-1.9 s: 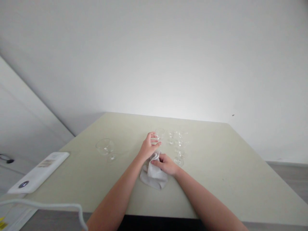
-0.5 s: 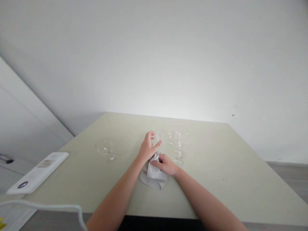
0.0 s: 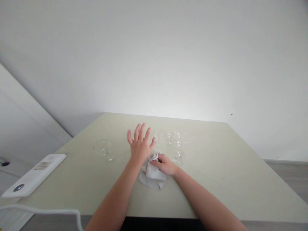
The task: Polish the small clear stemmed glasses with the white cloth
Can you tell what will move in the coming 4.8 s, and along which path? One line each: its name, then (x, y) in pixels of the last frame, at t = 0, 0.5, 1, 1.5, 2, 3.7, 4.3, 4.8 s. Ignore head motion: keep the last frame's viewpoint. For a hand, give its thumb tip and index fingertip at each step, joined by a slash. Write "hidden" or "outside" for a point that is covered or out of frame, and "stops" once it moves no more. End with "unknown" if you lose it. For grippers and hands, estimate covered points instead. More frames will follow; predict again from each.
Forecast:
white cloth: (153, 174) (153, 173) (153, 173) (153, 173) (153, 173) (153, 179) (153, 167) (155, 162)
small clear stemmed glass: (104, 150) (104, 150) (104, 150) (108, 145) (124, 141) (134, 141) (133, 137) (152, 144)
left hand: (153, 139)/(151, 129) (139, 137)/(132, 128) (131, 136)/(124, 131) (132, 135)/(123, 131) (139, 135)/(136, 131) (166, 150)/(169, 142) (142, 135)/(127, 129) (150, 143)/(156, 139)
right hand: (151, 162)/(154, 166) (150, 163)/(155, 167) (150, 163)/(154, 167) (150, 164)/(153, 167) (150, 164)/(153, 167) (149, 166)/(147, 160) (161, 150)/(160, 160) (156, 155)/(154, 155)

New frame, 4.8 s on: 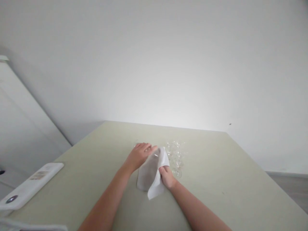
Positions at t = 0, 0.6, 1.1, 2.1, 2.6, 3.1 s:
small clear stemmed glass: (151, 153) (148, 163) (152, 161) (150, 164) stops
left hand: (149, 153)/(155, 148) (147, 160)/(149, 161) (150, 161)/(151, 160) (147, 164)/(150, 160) (147, 161)/(148, 159) (147, 165)/(151, 157)
right hand: (155, 166)/(153, 165) (149, 175)/(150, 165) (150, 170)/(151, 165) (150, 177)/(148, 164) (150, 172)/(150, 166) (154, 177)/(149, 164)

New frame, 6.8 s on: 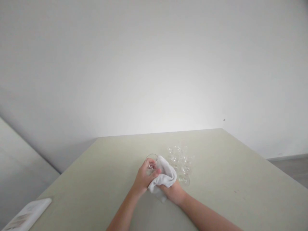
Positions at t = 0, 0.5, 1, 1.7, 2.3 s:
white cloth: (163, 178) (160, 186) (165, 202) (158, 189) (167, 230)
left hand: (159, 170)/(155, 165) (160, 171)/(156, 162) (152, 172)/(159, 162) (146, 166)/(150, 154) (162, 173)/(158, 156)
right hand: (156, 182)/(154, 171) (158, 182)/(154, 180) (159, 187)/(156, 189) (161, 177)/(159, 177) outside/(160, 223)

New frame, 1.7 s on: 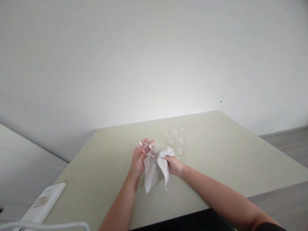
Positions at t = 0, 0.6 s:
white cloth: (158, 167) (166, 196)
small clear stemmed glass: (147, 148) (155, 148)
left hand: (144, 149)/(148, 139) (160, 154)/(155, 140)
right hand: (160, 157)/(158, 158) (167, 197)/(161, 191)

